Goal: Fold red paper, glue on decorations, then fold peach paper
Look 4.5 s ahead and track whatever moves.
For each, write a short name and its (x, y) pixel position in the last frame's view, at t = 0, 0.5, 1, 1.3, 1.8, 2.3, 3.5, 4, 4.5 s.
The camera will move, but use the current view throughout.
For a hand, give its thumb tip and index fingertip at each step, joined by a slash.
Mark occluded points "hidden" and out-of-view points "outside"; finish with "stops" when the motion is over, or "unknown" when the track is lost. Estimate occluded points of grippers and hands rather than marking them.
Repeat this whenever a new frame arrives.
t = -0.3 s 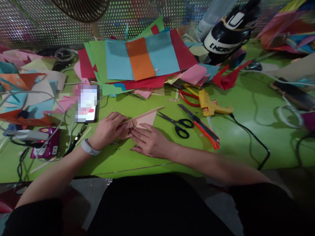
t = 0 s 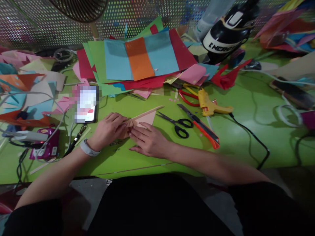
left hand: (127, 124)/(128, 121) (126, 126)/(129, 123) (127, 133)/(123, 134) (130, 133)/(126, 137) (129, 131)/(126, 137) (128, 134)/(124, 138) (126, 133)/(124, 136) (127, 132)/(126, 135) (123, 142)/(131, 136)
right hand: (130, 150)/(128, 135) (130, 148)/(127, 134) (133, 144)/(128, 135) (136, 141)/(127, 133) (142, 130)/(137, 128) (141, 132)/(136, 129) (142, 129)/(137, 128) (135, 144)/(132, 130) (137, 142)/(133, 130)

